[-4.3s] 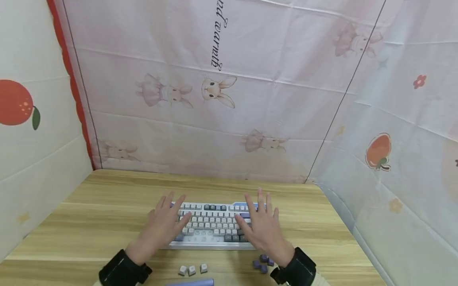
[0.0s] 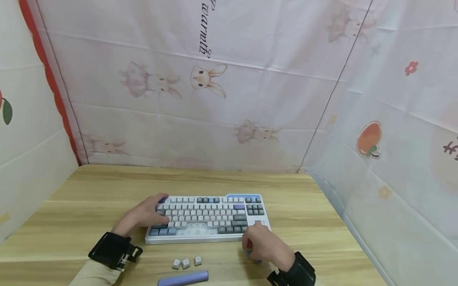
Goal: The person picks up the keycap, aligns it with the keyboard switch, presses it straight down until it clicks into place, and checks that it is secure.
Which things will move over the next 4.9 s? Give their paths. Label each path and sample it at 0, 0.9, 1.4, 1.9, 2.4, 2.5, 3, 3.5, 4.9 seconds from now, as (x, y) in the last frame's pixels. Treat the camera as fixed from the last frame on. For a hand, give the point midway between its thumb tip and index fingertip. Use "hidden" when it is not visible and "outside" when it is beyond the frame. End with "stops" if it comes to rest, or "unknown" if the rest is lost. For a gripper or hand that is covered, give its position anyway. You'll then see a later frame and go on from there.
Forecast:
purple keycap: (249, 254) (248, 253) (251, 245) (252, 242) (254, 238) (254, 237) (255, 233) (255, 229) (254, 229)
right hand: (245, 253) (244, 254) (245, 248) (247, 244) (249, 238) (249, 237) (251, 232) (250, 229) (248, 228)

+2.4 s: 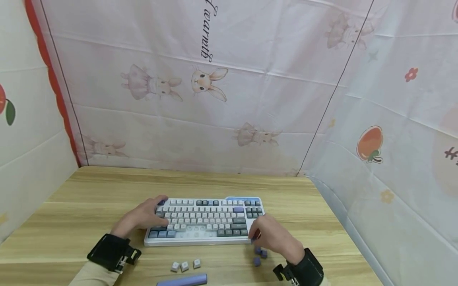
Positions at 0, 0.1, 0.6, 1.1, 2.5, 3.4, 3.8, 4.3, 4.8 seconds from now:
purple keycap: (253, 241) (253, 239) (254, 235) stops
right hand: (248, 241) (248, 240) (250, 235) stops

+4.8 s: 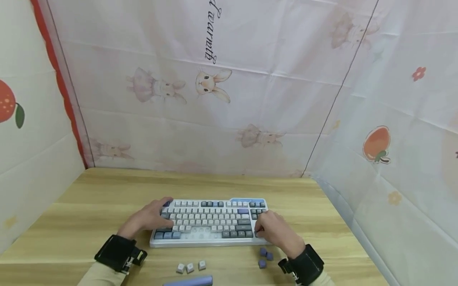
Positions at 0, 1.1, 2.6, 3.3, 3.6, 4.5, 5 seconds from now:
right hand: (253, 233) (254, 233) (253, 239) (257, 248) (256, 252) (255, 259) (255, 262)

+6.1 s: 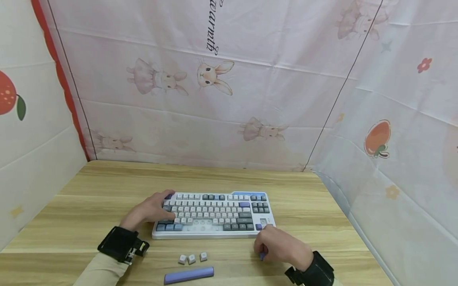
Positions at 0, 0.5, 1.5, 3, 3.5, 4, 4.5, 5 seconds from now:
purple keycap: (262, 257) (262, 257) (263, 253) (266, 235) (266, 233) (265, 229) (265, 225) (264, 224)
right hand: (262, 257) (258, 260) (257, 256) (259, 238) (259, 235) (259, 232) (259, 226) (260, 224)

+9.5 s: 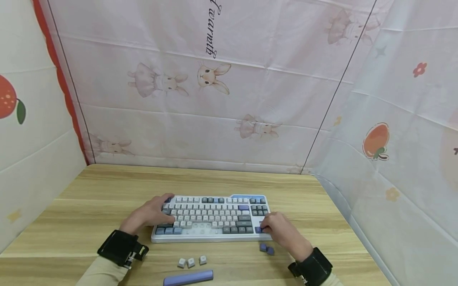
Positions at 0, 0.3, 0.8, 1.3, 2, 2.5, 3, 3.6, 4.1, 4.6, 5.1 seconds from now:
right hand: (259, 229) (259, 229) (259, 229) (260, 228) (263, 228) (263, 239) (264, 242) (265, 247) (265, 249) stops

